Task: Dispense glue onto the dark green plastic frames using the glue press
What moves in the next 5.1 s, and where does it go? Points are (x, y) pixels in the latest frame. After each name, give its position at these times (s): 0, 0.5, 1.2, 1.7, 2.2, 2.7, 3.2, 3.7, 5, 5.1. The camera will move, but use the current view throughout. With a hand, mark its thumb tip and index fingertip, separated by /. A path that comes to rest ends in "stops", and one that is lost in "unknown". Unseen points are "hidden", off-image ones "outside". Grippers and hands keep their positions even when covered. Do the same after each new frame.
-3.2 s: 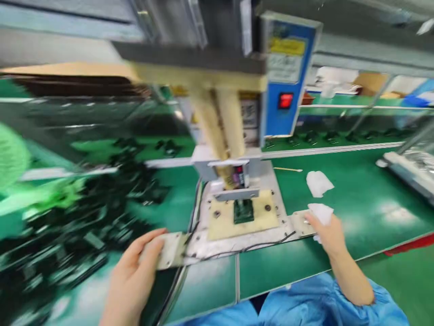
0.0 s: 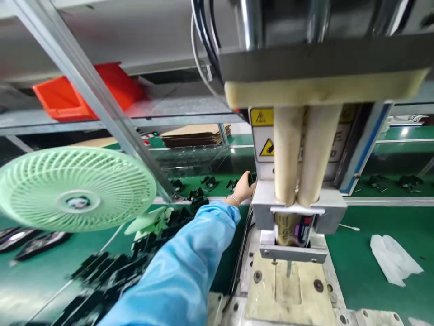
dark green plastic frame: hidden hidden outside (290, 275) stops
crumpled white wipe: hidden hidden outside outside (410, 321) stops

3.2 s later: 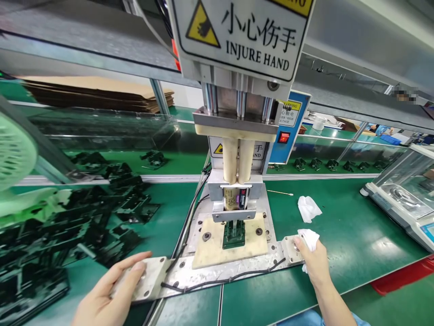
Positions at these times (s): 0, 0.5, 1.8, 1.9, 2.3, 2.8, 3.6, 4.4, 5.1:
dark green plastic frame: (234, 235) (234, 235) (234, 235) (234, 235) (234, 235) (234, 235) (234, 235) outside outside
crumpled white wipe: (309, 241) (309, 241) (310, 241) (310, 241) (310, 243) (309, 243) (314, 242) (317, 242) outside
left hand: (143, 267)/(145, 260) (143, 266)/(145, 260) (147, 265)/(148, 259) (147, 265)/(147, 259) (145, 264)/(147, 261) (145, 263)/(148, 260) (214, 252)/(206, 220) (221, 281)/(243, 286) outside
right hand: (296, 238)/(298, 233) (297, 238)/(299, 232) (297, 238)/(300, 234) (298, 238)/(300, 235) (297, 240)/(300, 238) (297, 240)/(300, 238) (299, 240)/(305, 236) (306, 239)/(310, 237) outside

